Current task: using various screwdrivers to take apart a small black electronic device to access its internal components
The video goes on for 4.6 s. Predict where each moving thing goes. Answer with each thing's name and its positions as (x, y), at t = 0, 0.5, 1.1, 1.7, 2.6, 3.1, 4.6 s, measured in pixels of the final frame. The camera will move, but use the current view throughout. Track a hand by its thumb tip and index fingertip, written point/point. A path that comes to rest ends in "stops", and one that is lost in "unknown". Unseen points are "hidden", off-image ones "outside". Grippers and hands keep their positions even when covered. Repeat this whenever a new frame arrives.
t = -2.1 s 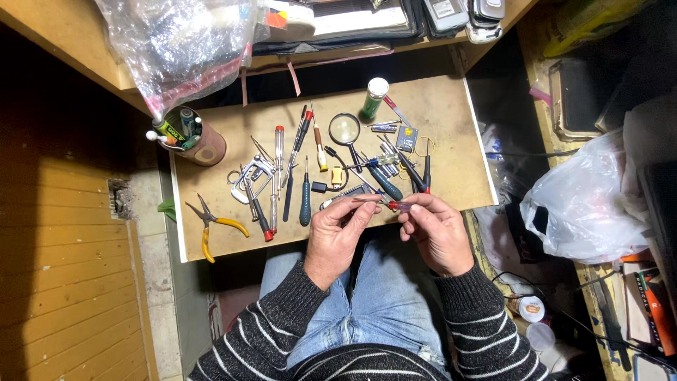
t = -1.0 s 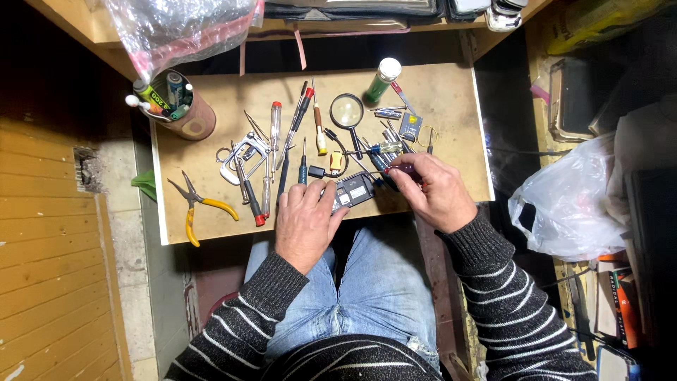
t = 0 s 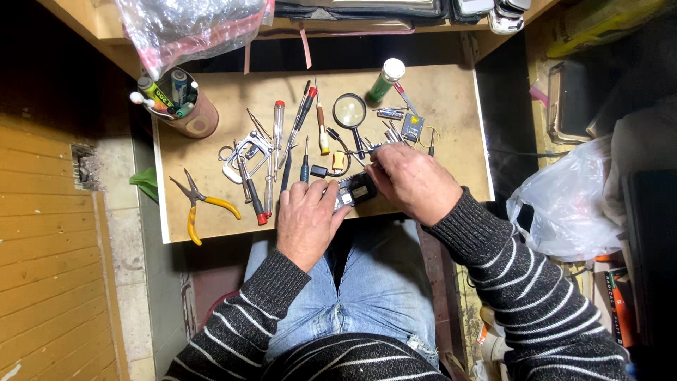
small black mobile phone: (351, 192) (350, 192) (348, 194) (345, 193) (342, 198) (343, 202) (357, 204)
left hand: (350, 209)/(335, 183) (350, 208)/(335, 183) (350, 210)/(335, 183) (349, 209)/(335, 183) (351, 209)/(336, 184) (350, 208)/(338, 180) (362, 173)/(360, 185)
right hand: (376, 167)/(375, 164) (377, 168)/(379, 168) (369, 165)/(389, 170) (375, 185)/(389, 176) (378, 180)/(393, 167) (376, 174)/(384, 170) (380, 181)/(394, 167)

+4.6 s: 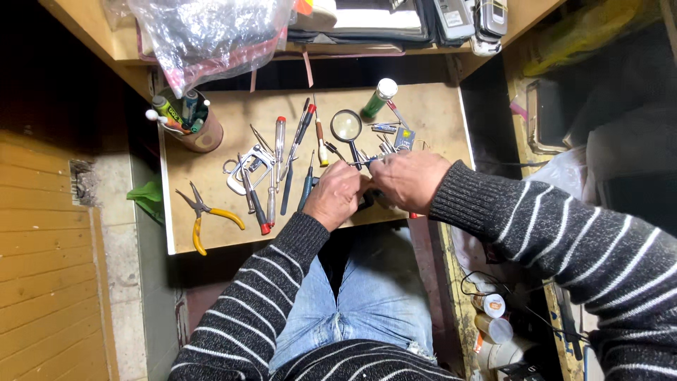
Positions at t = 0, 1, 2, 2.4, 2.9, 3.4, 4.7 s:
small black mobile phone: (362, 200) (362, 200) (362, 200) (362, 200) (355, 198) (353, 196) (348, 200)
left hand: (358, 182)/(356, 193) (361, 182)/(358, 189) (366, 183)/(360, 187) (365, 181)/(361, 184) (349, 206)/(339, 192) (347, 218)/(337, 190) (347, 217)/(337, 189)
right hand: (376, 189)/(388, 176) (377, 179)/(388, 174) (367, 176)/(383, 179) (373, 173)/(391, 177) (403, 171)/(396, 167) (400, 182)/(400, 175) (371, 181)/(372, 179)

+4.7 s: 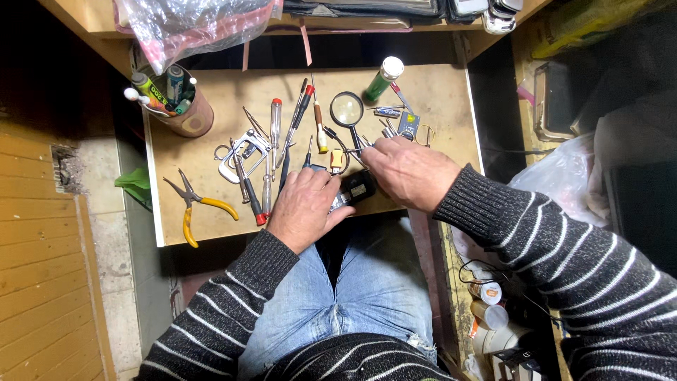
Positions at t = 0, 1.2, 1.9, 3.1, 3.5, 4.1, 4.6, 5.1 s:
left hand: (349, 207)/(339, 178) (370, 171)/(376, 175) (367, 173)/(370, 177) (374, 170)/(371, 176) (372, 173)/(370, 177) (373, 171)/(366, 177) (382, 173)/(375, 174) (380, 175)/(371, 179)
right hand: (375, 170)/(375, 168) (380, 156)/(406, 171) (378, 158)/(399, 166) (371, 169)/(400, 162) (365, 167)/(401, 162) (379, 169)/(393, 173) (377, 174)/(388, 161) (382, 165)/(391, 157)

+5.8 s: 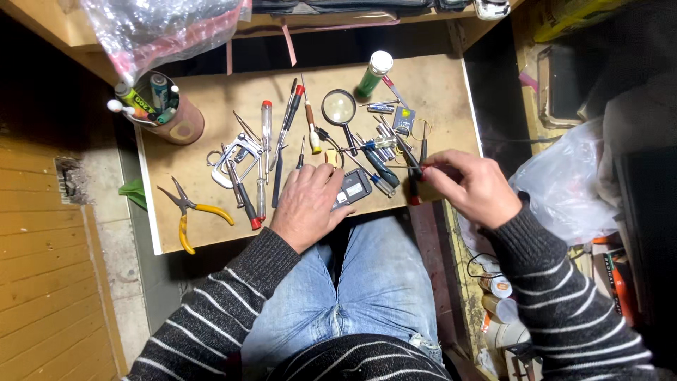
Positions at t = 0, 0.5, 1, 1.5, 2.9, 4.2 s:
small red-capped screwdriver: (419, 167) (407, 192) (395, 191) (377, 185) (375, 184) (382, 185)
left hand: (354, 211)/(341, 172) (353, 205)/(344, 171) (352, 203)/(343, 172) (351, 203)/(342, 170) (363, 193)/(365, 198) (370, 189)/(367, 196)
right hand: (425, 172)/(422, 163) (412, 196)/(410, 187) (398, 193)/(398, 187) (377, 193)/(387, 189) (374, 184)/(395, 192) (383, 183)/(413, 195)

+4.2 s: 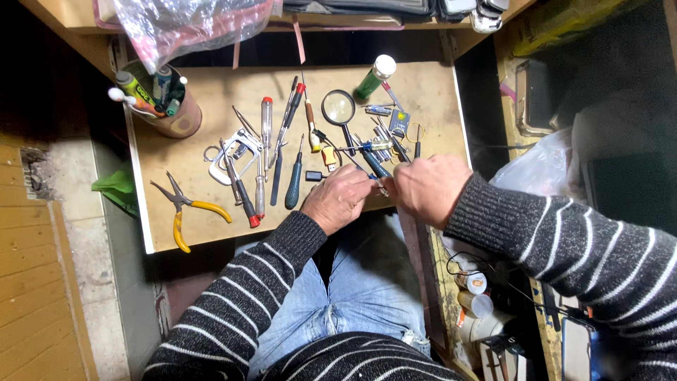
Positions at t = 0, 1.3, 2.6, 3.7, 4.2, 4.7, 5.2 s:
right hand: (384, 182)/(412, 194) (382, 187)/(395, 187) (391, 188)/(414, 199) (382, 191)/(400, 193) (395, 185)/(396, 185) (371, 184)/(414, 200) (385, 188)/(389, 180)

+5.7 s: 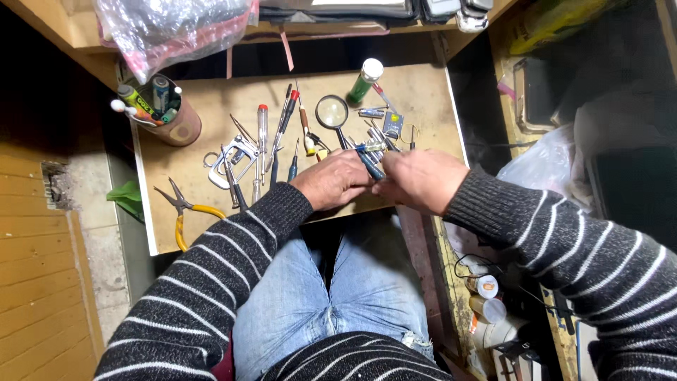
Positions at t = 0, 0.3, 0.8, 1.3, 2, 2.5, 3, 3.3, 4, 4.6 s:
left hand: (366, 189)/(369, 191) (363, 188)/(362, 190) (358, 189)/(359, 190) (359, 196)/(353, 192) (359, 189)/(356, 192) (347, 209)/(348, 177) (341, 206)/(342, 178) (341, 206)/(341, 178) (344, 205)/(340, 179) (342, 206)/(336, 175)
right hand: (382, 181)/(391, 180) (380, 186)/(385, 184) (379, 184)/(381, 179) (365, 199)/(388, 181) (376, 187)/(390, 181) (377, 183)/(375, 178) (377, 185)/(368, 185) (381, 177)/(372, 180) (379, 185)/(358, 174) (415, 180)/(417, 177)

